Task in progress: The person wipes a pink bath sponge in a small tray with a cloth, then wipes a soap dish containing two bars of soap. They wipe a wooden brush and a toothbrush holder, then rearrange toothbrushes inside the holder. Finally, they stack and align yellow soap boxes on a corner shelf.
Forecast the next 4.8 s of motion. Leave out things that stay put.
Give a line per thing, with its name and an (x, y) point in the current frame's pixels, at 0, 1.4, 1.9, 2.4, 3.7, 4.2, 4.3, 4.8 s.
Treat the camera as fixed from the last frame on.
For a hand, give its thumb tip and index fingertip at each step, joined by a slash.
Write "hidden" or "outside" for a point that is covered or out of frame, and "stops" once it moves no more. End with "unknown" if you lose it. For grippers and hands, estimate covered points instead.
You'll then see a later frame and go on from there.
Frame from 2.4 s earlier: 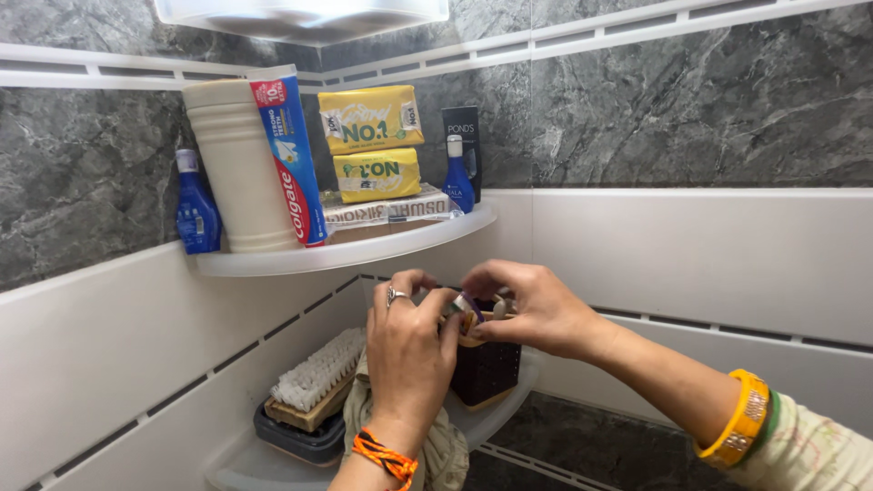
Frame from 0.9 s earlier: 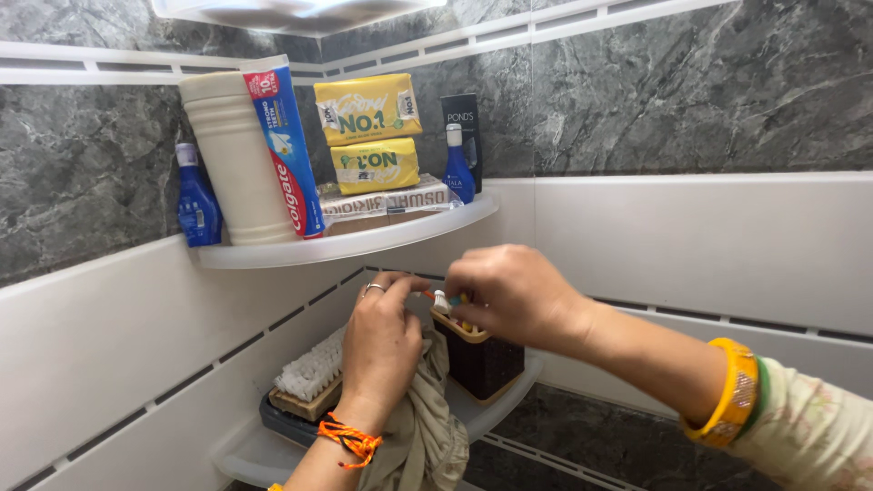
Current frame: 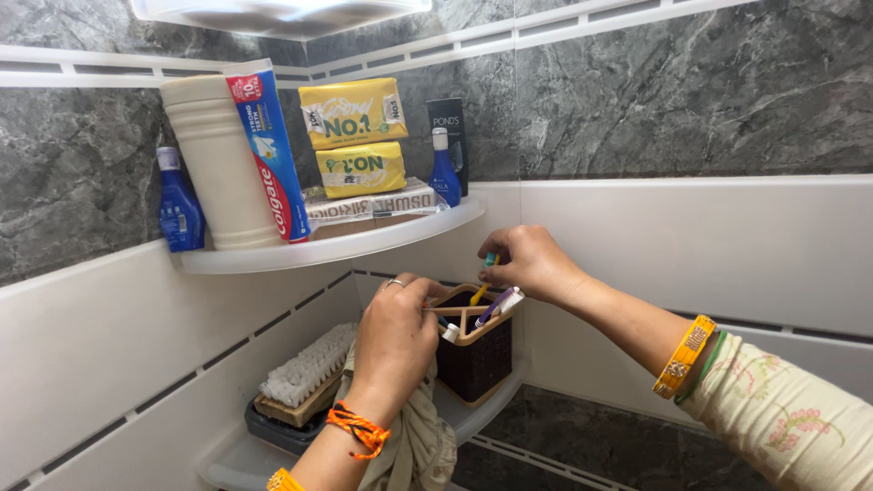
purple and white toothbrush: (496, 306) (460, 253) (467, 272) (464, 279) (501, 271) (466, 271) stops
yellow toothbrush: (483, 284) (502, 293) stops
left hand: (426, 308)/(441, 293) (394, 287)/(392, 264) (401, 298)/(409, 281) (401, 300)/(407, 283) (506, 275)/(488, 267) (456, 263)/(449, 264) (450, 267)/(444, 268) (455, 274)/(458, 270)
right hand: (485, 275)/(488, 256) (455, 197)/(447, 189) (480, 244)/(480, 229) (477, 264)/(473, 236) (531, 282)/(521, 263) (526, 283)/(521, 277) (526, 284)/(521, 276) (529, 290)/(530, 275)

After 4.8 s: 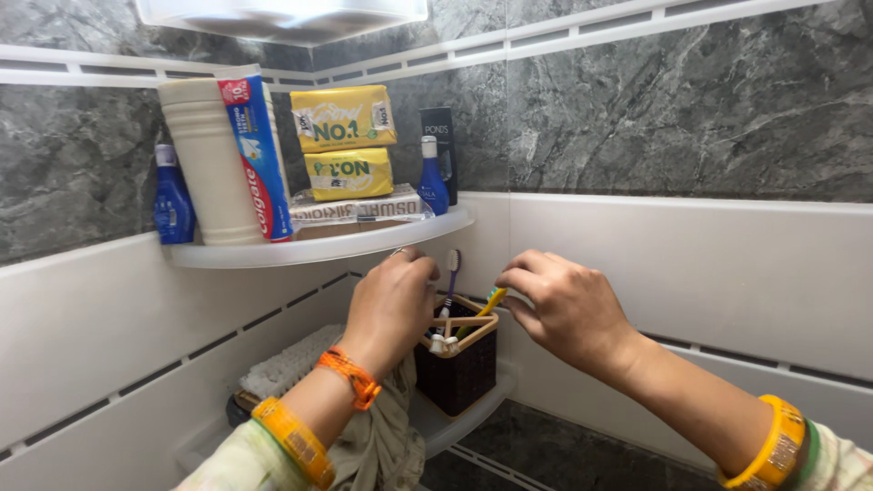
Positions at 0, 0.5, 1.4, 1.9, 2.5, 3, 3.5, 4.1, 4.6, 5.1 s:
pale green cloth: (382, 436) (382, 436) (382, 436) (362, 438) outside outside outside outside outside (460, 467)
metal safety pin: hidden hidden hidden hidden (242, 481) (273, 452) (300, 427) hidden hidden hidden
left hand: (428, 283)/(432, 279) (434, 328)/(438, 324) (385, 335)/(393, 325) (229, 419)/(250, 395) (300, 470)/(387, 444) (341, 437)/(343, 442) (301, 412)/(309, 409) (191, 454)/(195, 454) (181, 440)/(188, 429) (312, 467)/(316, 455)
right hand: (502, 303)/(503, 288) (445, 353)/(450, 331) (458, 331)/(451, 286) (302, 414)/(329, 332) outside/(320, 468) outside/(372, 483) outside/(353, 458) outside/(295, 409) outside outside/(387, 464)

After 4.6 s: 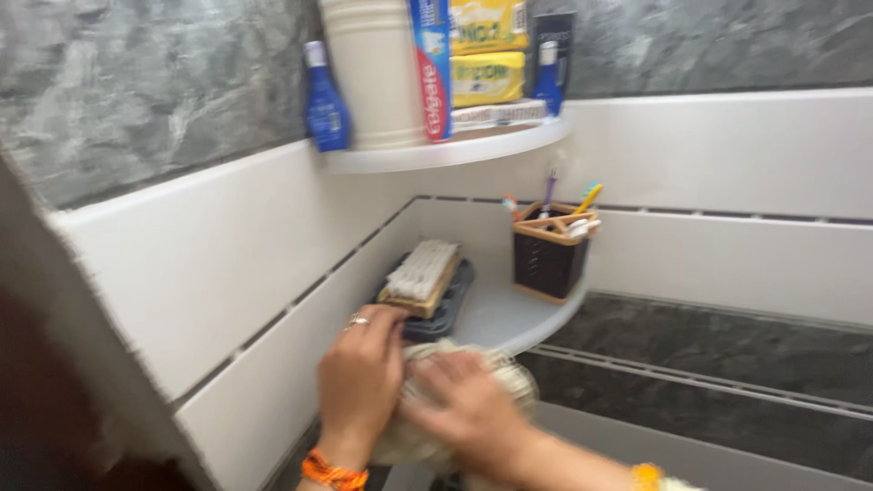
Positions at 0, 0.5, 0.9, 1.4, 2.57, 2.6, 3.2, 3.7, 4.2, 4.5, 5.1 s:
pale green cloth: (457, 396) (570, 338) (612, 302) (662, 253) (520, 286) (518, 287) hidden hidden hidden hidden hidden
yellow No.1 soap four-pack: (487, 78) (487, 78) (487, 78) (487, 78) (487, 78) (487, 78) (487, 78) (498, 75) (510, 72) (497, 76) (496, 75)
left hand: (397, 327)/(400, 317) (512, 333)/(516, 322) (598, 313)/(613, 275) (619, 280)/(621, 249) (512, 304)/(505, 237) (505, 307)/(499, 240) (516, 213)/(518, 199) (526, 47)/outside (541, 78)/outside (545, 72)/(452, 8) (541, 78)/(461, 12)
right hand: (427, 425)/(401, 401) (566, 354)/(557, 328) (618, 297)/(622, 247) (674, 251)/(678, 198) (541, 309)/(539, 277) (535, 306)/(532, 279) (582, 179)/(585, 169) (553, 44)/outside (519, 24)/outside (508, 30)/outside (521, 54)/outside

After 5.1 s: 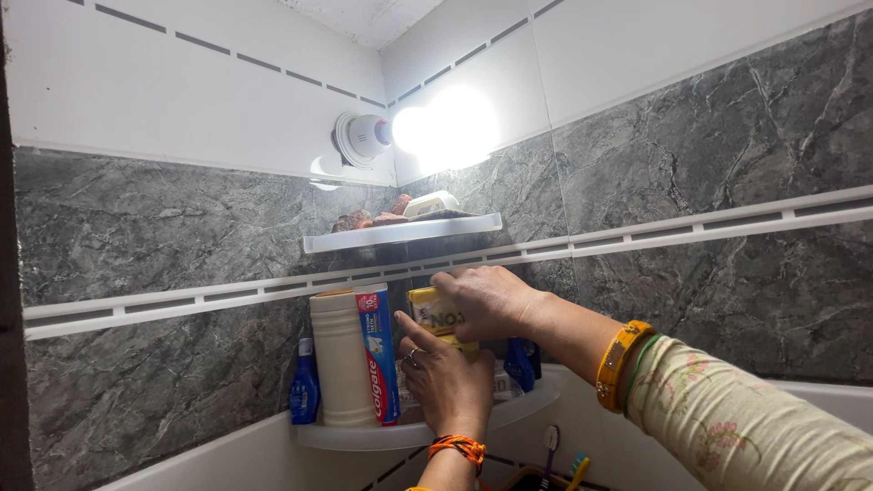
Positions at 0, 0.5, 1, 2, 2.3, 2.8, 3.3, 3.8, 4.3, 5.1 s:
large yellow No.1 soap pack: (445, 308) (449, 308) (448, 311) (442, 303) (456, 283) (489, 267) (484, 267) (496, 264) stops
yellow No.1 soap four-pack: (457, 346) (462, 348) (469, 349) (466, 349) (463, 342) (422, 320) (432, 333) (462, 313) (447, 326) (455, 331)
left hand: (484, 356)/(395, 316) (486, 339)/(394, 314) (471, 347)/(397, 325) (500, 359)/(408, 319) (497, 354)/(410, 312) (469, 356)/(452, 295) (488, 325)/(472, 306) (480, 326)/(448, 298) (460, 319)/(412, 315) (424, 324)/(404, 305)
right hand: (464, 335)/(451, 291) (457, 331)/(447, 287) (470, 337)/(452, 287) (438, 327)/(458, 274) (449, 314)/(473, 250) (488, 302)/(509, 235) (484, 301)/(503, 231) (500, 300)/(517, 227) (496, 300)/(511, 230) (497, 301)/(509, 230)

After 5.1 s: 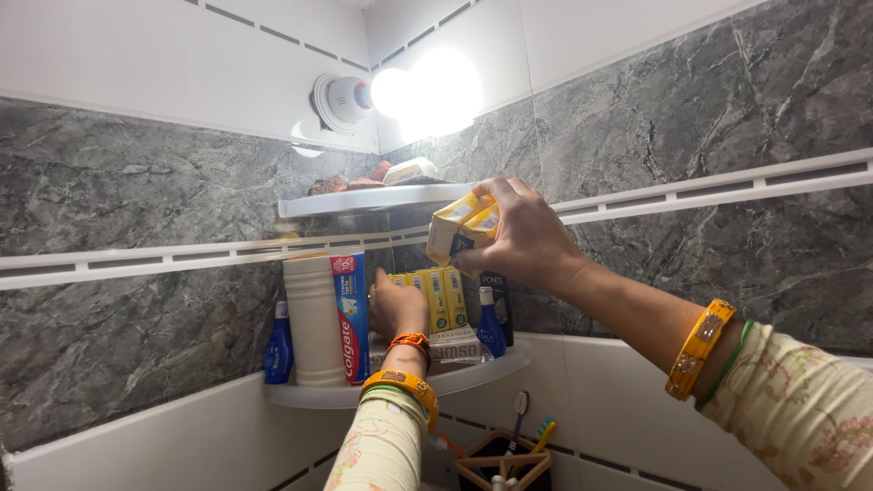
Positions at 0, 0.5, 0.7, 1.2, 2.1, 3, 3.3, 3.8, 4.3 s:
large yellow No.1 soap pack: (462, 230) (474, 235) (486, 235) (546, 305) (507, 427) (429, 239) (416, 229) (419, 233) (412, 236)
left hand: (397, 290)/(379, 271) (430, 289)/(390, 251) (456, 289)/(430, 246) (529, 291)/(544, 312) (526, 466)/(479, 385) (451, 276)/(443, 285) (362, 239)/(366, 231) (403, 265)/(402, 259) (413, 266)/(409, 265)
right hand: (461, 265)/(478, 195) (474, 273)/(490, 203) (484, 275)/(503, 204) (530, 365)/(532, 255) (577, 449)/(554, 381) (455, 280)/(441, 199) (450, 245)/(429, 193) (447, 258)/(438, 210) (437, 250)/(417, 210)

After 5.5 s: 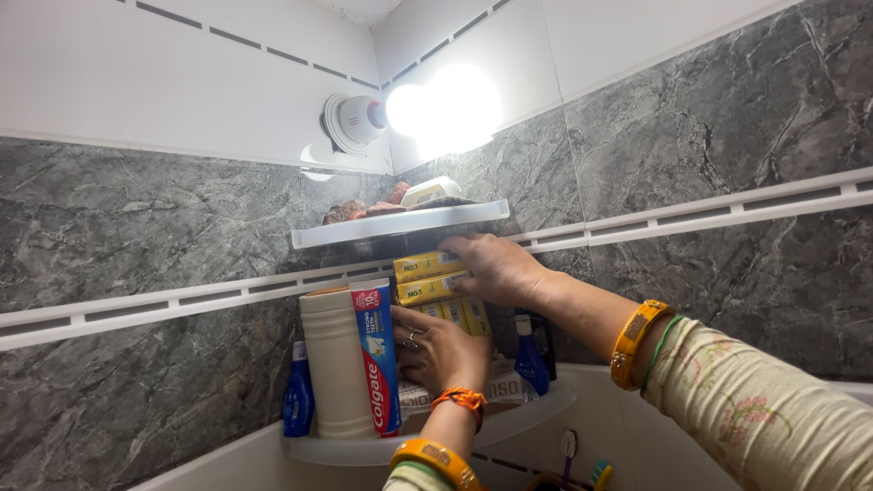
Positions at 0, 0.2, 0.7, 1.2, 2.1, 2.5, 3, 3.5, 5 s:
large yellow No.1 soap pack: (431, 277) (431, 277) (424, 276) (418, 278) (419, 279) (427, 277) (443, 270) (451, 272) (437, 274)
yellow No.1 soap four-pack: (452, 319) (454, 318) (447, 318) (441, 315) (441, 316) (444, 316) (462, 312) (475, 320) (459, 325)
left hand: (490, 335)/(386, 311) (480, 326)/(384, 305) (471, 317)/(382, 299) (461, 321)/(385, 295) (478, 316)/(381, 301) (481, 320)/(385, 296) (500, 317)/(398, 288) (523, 330)/(406, 295) (492, 314)/(392, 288)
right hand: (453, 288)/(444, 246) (453, 290)/(443, 249) (450, 289)/(436, 251) (461, 290)/(432, 250) (451, 285)/(431, 252) (462, 283)/(441, 249) (480, 278)/(456, 240) (499, 282)/(470, 242) (475, 266)/(457, 242)

